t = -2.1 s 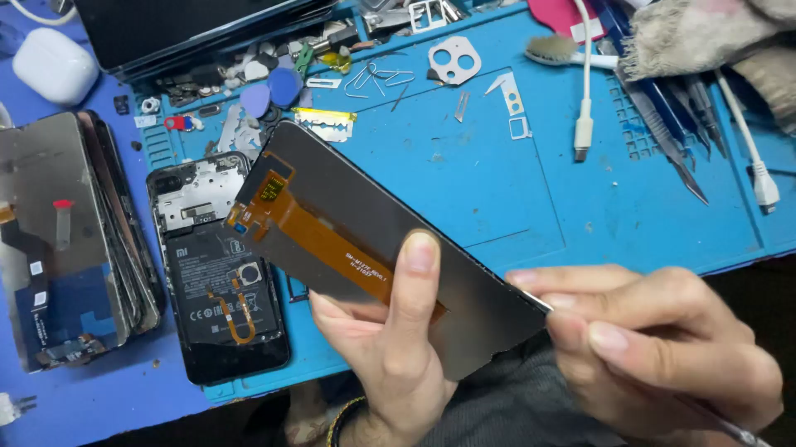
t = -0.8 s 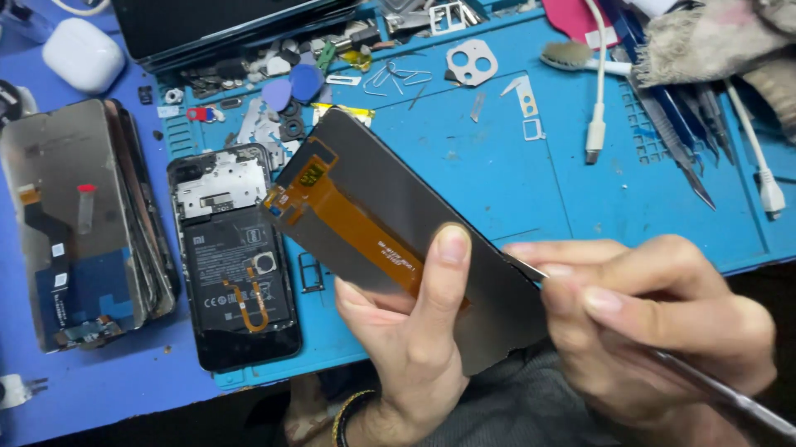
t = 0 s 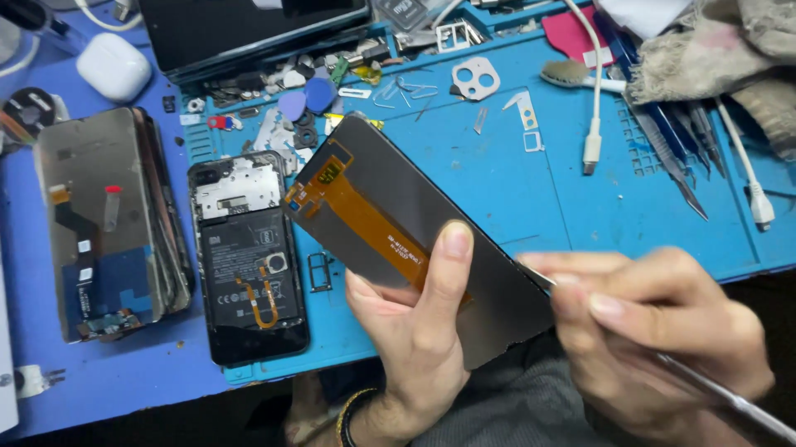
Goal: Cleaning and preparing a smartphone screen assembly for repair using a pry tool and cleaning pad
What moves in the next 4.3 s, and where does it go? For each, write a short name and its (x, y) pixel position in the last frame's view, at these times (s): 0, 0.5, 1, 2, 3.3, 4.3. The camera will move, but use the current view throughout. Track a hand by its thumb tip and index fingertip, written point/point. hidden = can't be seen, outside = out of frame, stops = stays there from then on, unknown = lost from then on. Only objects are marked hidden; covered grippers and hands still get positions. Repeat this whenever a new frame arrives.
thin metal pry tool: (657, 355) (646, 366) (649, 369) (659, 328) (660, 334) (658, 338)
left hand: (458, 231)/(417, 194) (458, 236)/(435, 209) (463, 240)/(439, 223) (476, 231)/(461, 232) (478, 242)/(456, 223) (467, 241)/(439, 232)
right hand: (555, 335)/(591, 307) (587, 363)/(602, 323) (618, 347)/(585, 321) (551, 256)/(576, 287) (585, 266)/(621, 325) (589, 274)/(610, 328)

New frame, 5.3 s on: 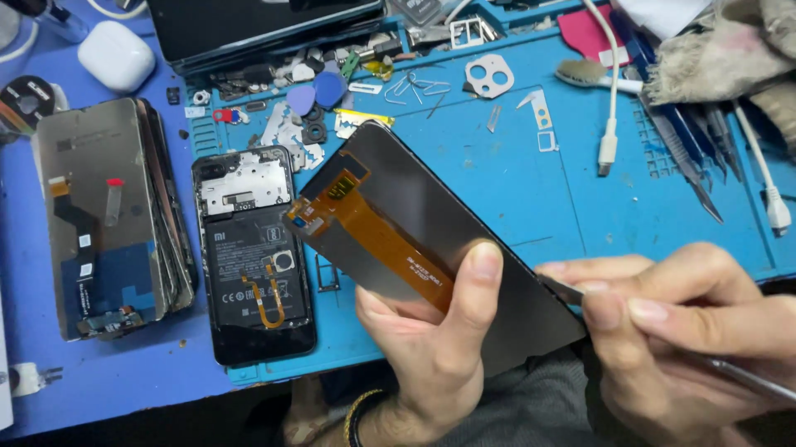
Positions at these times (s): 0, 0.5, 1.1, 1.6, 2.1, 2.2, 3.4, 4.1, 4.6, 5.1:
thin metal pry tool: (684, 348) (682, 350) (702, 372) (679, 344) (700, 370) (694, 365) (645, 360) (671, 382) (670, 384) (656, 380)
left hand: (484, 251)/(444, 226) (485, 255)/(451, 230) (475, 244)/(410, 194) (492, 262)/(445, 221) (486, 259)/(451, 241) (495, 263)/(462, 244) (501, 268)/(448, 230) (468, 246)/(405, 203) (477, 247)/(424, 212) (476, 246)/(434, 225)
right hand: (603, 275)/(631, 344) (585, 294)/(616, 306) (626, 311)/(656, 358) (594, 280)/(626, 330) (630, 322)/(671, 340) (611, 303)/(638, 337) (618, 384)/(613, 323) (666, 410)/(641, 348) (658, 408)/(635, 347) (725, 426)/(620, 347)

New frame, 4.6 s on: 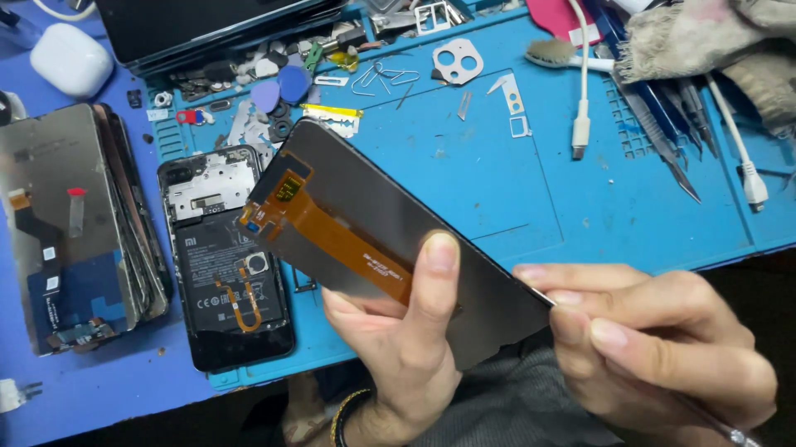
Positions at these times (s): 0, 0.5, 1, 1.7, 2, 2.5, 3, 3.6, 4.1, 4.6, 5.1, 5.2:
phone screen assembly with orange flex cable: (394, 246) (389, 245) (392, 243) (371, 243) (377, 245) (375, 245) (376, 258) (376, 258) (382, 249) stops
thin metal pry tool: (641, 370) (624, 367) (667, 355) (650, 393) (713, 336) (679, 343) (656, 360) (648, 372) (657, 364) (655, 370) (666, 371) (654, 363)
left hand: (442, 243)/(390, 209) (440, 241)/(400, 221) (440, 235)/(357, 189) (402, 232)/(336, 191) (406, 234)/(350, 195) (413, 237)/(341, 195) (430, 253)/(391, 243) (427, 256)/(372, 220) (425, 240)/(359, 193) (419, 235)/(369, 190) (417, 235)/(366, 196) (415, 236)/(360, 198)
right hand: (630, 394)/(605, 335) (690, 411)/(590, 336) (578, 304)/(630, 325) (592, 399)/(612, 362) (665, 297)/(689, 320) (605, 311)/(652, 319) (585, 316)/(622, 330) (576, 338)/(617, 340) (566, 325)/(607, 330) (601, 387)/(608, 335) (598, 372)/(622, 333) (553, 334)/(586, 317)

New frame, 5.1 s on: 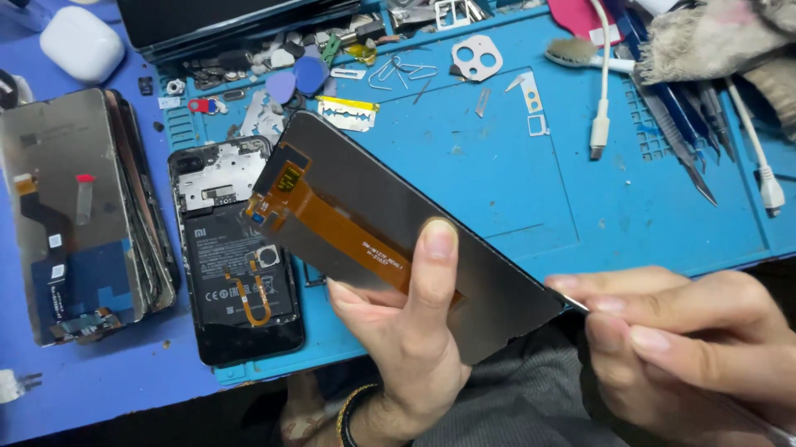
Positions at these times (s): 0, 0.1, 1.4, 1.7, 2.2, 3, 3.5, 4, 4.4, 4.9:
phone screen assembly with orange flex cable: (399, 240) (397, 238) (390, 241) (394, 237) (381, 243) (377, 248) (382, 246) (390, 249) (407, 258) (426, 258)
thin metal pry tool: (684, 376) (673, 367) (688, 330) (709, 281) (687, 337) (679, 358) (686, 361) (674, 365) (682, 360) (673, 338)
left hand: (435, 231)/(383, 190) (433, 232)/(375, 191) (422, 229)/(349, 183) (423, 231)/(364, 182) (431, 236)/(363, 188) (425, 246)/(345, 199) (434, 244)/(371, 200) (438, 248)/(363, 195) (463, 255)/(406, 225) (481, 262)/(429, 218)
right hand: (612, 375)/(642, 336) (567, 336)/(604, 319) (576, 291)/(595, 278) (647, 262)/(681, 264) (633, 326)/(658, 292) (594, 315)/(630, 317) (638, 324)/(656, 324) (630, 378)/(643, 320) (615, 310)/(651, 316) (586, 247)/(602, 325)

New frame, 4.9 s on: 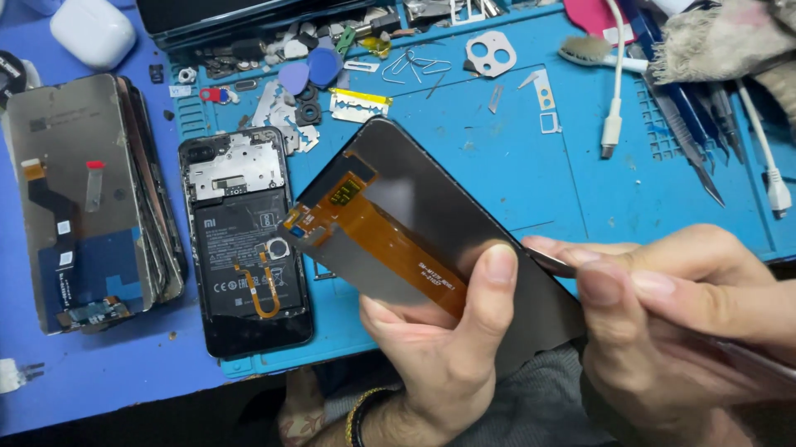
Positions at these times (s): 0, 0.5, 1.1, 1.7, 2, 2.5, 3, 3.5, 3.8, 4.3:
thin metal pry tool: (684, 333) (690, 336) (686, 328) (682, 317) (680, 313) (686, 310) (679, 355) (682, 353) (659, 349) (605, 303)
left hand: (498, 255)/(444, 212) (496, 247)/(445, 205) (498, 247)/(438, 199) (501, 252)/(464, 228) (504, 258)/(478, 250) (506, 262)/(481, 264) (497, 254)/(467, 240) (503, 253)/(488, 254) (507, 250)/(482, 245) (492, 222)/(455, 209)
right hand: (597, 243)/(613, 321) (601, 245)/(600, 337) (600, 234)/(572, 288) (601, 238)/(625, 319) (610, 245)/(622, 333) (610, 267)/(671, 287) (606, 309)/(618, 316) (601, 304)/(583, 309) (591, 308)/(618, 313) (572, 274)/(619, 307)

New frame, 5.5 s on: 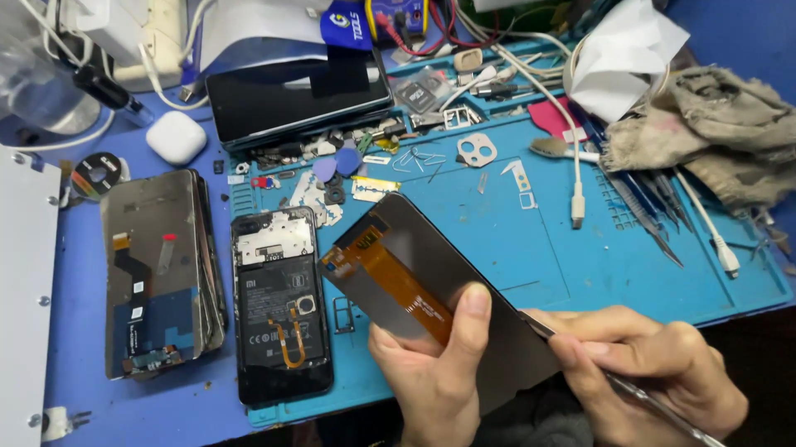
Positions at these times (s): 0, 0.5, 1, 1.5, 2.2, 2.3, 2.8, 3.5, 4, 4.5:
phone screen assembly with orange flex cable: (444, 304) (453, 301) (441, 297) (435, 304) (430, 296) (431, 295) (432, 294) (443, 296) (437, 307) (435, 309)
thin metal pry tool: (622, 385) (646, 368) (646, 398) (647, 395) (691, 376) (684, 372) (633, 379) (691, 349) (646, 351) (646, 371)
left hand: (478, 292)/(454, 276) (493, 297)/(472, 284) (485, 296)/(453, 276) (483, 300)/(455, 287) (459, 287)/(420, 252) (459, 288)/(413, 251) (461, 286)/(421, 248) (490, 307)/(480, 313) (496, 312)/(483, 308) (496, 312)/(475, 311)
right hand: (562, 342)/(585, 354) (559, 332)/(605, 343) (564, 368)/(595, 365) (559, 348)/(592, 359) (640, 347)/(673, 346) (624, 347)/(664, 340) (567, 354)/(577, 331) (677, 348)/(667, 343) (584, 324)/(611, 344) (693, 407)/(629, 358)

